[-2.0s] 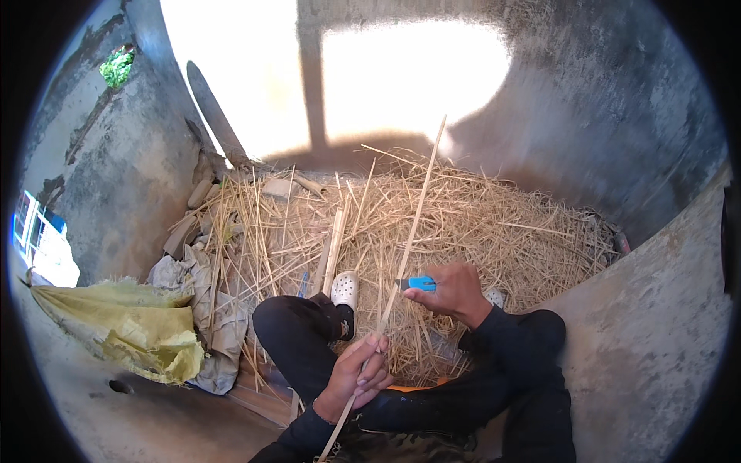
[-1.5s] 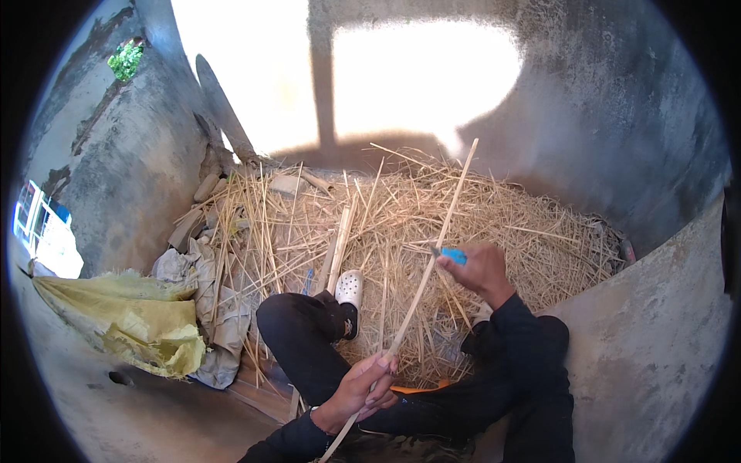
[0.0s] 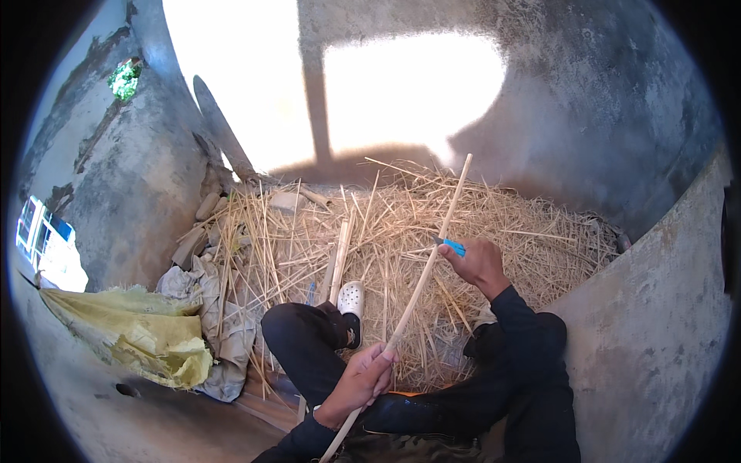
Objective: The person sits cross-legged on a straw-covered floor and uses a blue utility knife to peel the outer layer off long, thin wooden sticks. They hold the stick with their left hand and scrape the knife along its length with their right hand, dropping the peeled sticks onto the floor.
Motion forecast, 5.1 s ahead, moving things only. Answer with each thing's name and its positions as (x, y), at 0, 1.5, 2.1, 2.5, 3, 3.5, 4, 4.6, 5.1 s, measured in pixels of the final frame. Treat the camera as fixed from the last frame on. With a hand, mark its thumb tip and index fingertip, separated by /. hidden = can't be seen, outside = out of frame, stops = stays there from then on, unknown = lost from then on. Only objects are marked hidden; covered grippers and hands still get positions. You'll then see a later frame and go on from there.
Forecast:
long thin wooden stick: (409, 311) (418, 308) (419, 297) (427, 297) (434, 297) (449, 309) (431, 297) (435, 312) (433, 312)
blue utility knife: (454, 247) (461, 248) (458, 258) (473, 238) (474, 235) (524, 199) (475, 239) (487, 225) (487, 227)
left hand: (385, 347)/(394, 360) (384, 373)/(394, 385) (380, 374)/(393, 385) (381, 384)/(391, 393) (382, 397)/(386, 404) (376, 414)/(386, 420) (377, 392)/(398, 380) (376, 405)/(397, 397) (381, 406)/(399, 401)
right hand: (426, 267)/(451, 272) (448, 254)/(465, 265) (435, 279)/(464, 279) (450, 252)/(473, 260) (460, 242)/(483, 245) (516, 194)/(524, 222) (461, 251)/(478, 254) (475, 236)/(484, 248) (472, 238)/(490, 247)

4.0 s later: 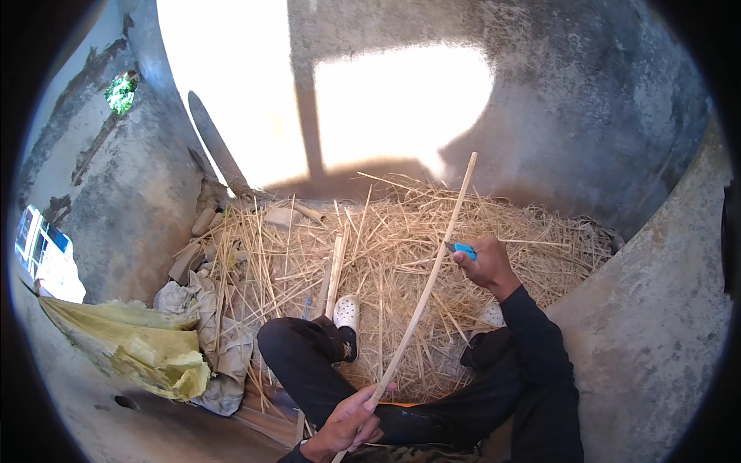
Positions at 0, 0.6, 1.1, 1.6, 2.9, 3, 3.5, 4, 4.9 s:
long thin wooden stick: (421, 307) (425, 321) (424, 321) (429, 324) (382, 314) (383, 316) (385, 316) (386, 320) (389, 328)
blue utility knife: (463, 249) (475, 234) (475, 236) (480, 232) (395, 336) (411, 301) (396, 339) (405, 317) (428, 287)
left hand: (371, 401)/(393, 389) (371, 415)/(392, 406) (376, 416)/(394, 410) (378, 423)/(390, 413) (362, 360)/(378, 363) (362, 362)/(379, 368) (363, 361)/(377, 372) (365, 366)/(377, 377) (368, 367)/(382, 378)
right hand: (449, 261)/(468, 263) (463, 246)/(473, 257) (460, 247)/(479, 256) (470, 234)/(490, 240) (385, 344)/(418, 329) (390, 325)/(424, 315) (388, 341)/(420, 328) (393, 328)/(423, 318) (408, 302)/(440, 296)

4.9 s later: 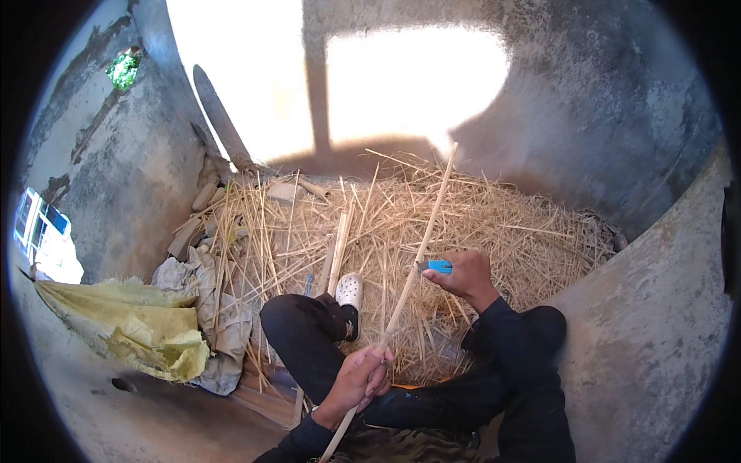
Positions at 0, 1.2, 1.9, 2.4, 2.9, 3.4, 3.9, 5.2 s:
long thin wooden stick: (399, 307) (394, 290) (404, 290) (411, 290) (441, 302) (425, 300) (407, 280) (411, 290)
blue utility knife: (438, 266) (419, 285) (440, 252) (435, 271) (509, 190) (480, 222) (439, 263) (441, 261)
left hand: (377, 346)/(390, 358) (373, 339)/(390, 344) (379, 345)/(395, 352) (385, 350)/(400, 357) (390, 384)/(404, 389) (377, 381)/(391, 384) (387, 345)/(394, 327) (388, 363)/(386, 335)
right hand: (417, 281)/(449, 276) (402, 305)/(435, 295) (416, 272)/(448, 272) (423, 269)/(451, 270) (494, 187)/(511, 207) (524, 183)/(530, 214) (420, 285)/(449, 280) (425, 271)/(455, 269)

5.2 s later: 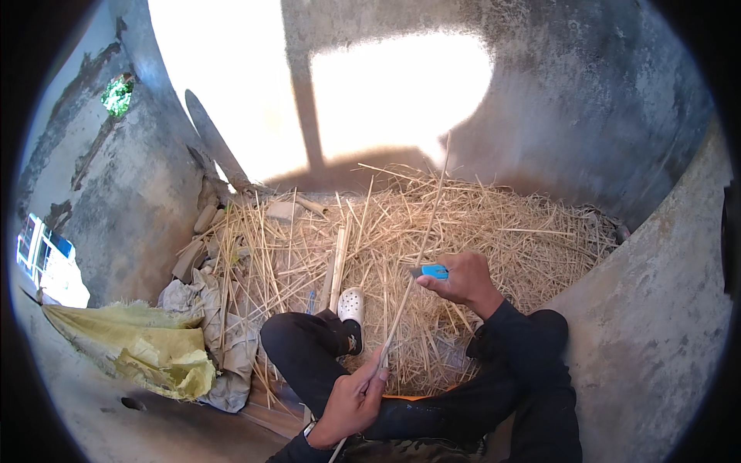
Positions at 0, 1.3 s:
long thin wooden stick: (403, 303) (274, 217)
blue utility knife: (433, 272) (478, 200)
left hand: (383, 376)/(381, 349) (277, 220)/(288, 203)
right hand: (416, 283)/(448, 279) (470, 202)/(490, 229)

